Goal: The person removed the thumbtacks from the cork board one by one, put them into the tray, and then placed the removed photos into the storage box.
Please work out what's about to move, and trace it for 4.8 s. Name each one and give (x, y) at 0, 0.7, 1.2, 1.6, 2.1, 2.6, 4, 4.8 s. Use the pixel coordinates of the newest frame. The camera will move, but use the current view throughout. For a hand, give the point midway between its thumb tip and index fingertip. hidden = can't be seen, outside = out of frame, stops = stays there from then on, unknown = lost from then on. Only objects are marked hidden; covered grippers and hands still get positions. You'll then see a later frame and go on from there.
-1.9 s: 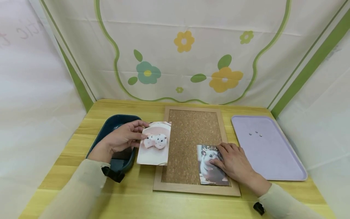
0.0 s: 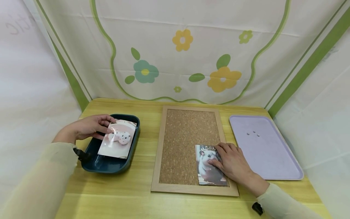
left hand: (112, 128) (117, 129) (115, 129) (111, 128) (123, 128) (143, 130) (199, 156) unknown

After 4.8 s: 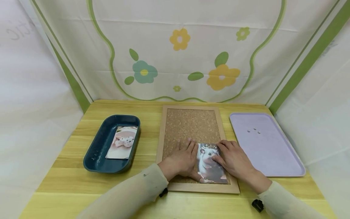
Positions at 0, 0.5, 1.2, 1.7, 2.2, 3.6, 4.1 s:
right hand: (216, 152) (218, 150) (211, 142) (206, 145) (206, 146) (206, 143) (206, 142)

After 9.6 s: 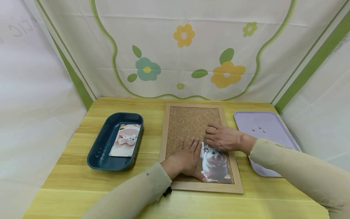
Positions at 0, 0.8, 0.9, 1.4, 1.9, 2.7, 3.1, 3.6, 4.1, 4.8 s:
right hand: (209, 143) (210, 142) (210, 142) (209, 141) (209, 141) (215, 140) (220, 138) (239, 134) (262, 129) (268, 131)

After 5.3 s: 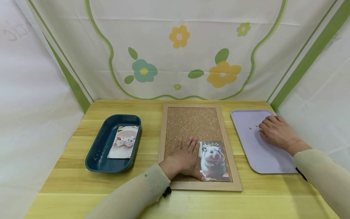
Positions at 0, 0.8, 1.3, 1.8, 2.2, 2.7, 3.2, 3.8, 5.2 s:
right hand: (264, 129) (250, 122) (228, 132) (218, 148) (217, 154) (218, 158) stops

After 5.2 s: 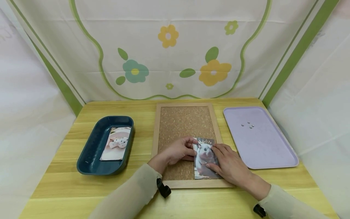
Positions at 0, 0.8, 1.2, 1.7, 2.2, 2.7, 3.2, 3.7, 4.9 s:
photo of a crowned hamster: (207, 158) (203, 154) (187, 141) (174, 134) (173, 134) (169, 132) (167, 132) (154, 132) (104, 134)
left hand: (199, 151) (194, 146) (179, 134) (166, 129) (165, 129) (161, 125) (159, 126) (146, 124) (94, 127)

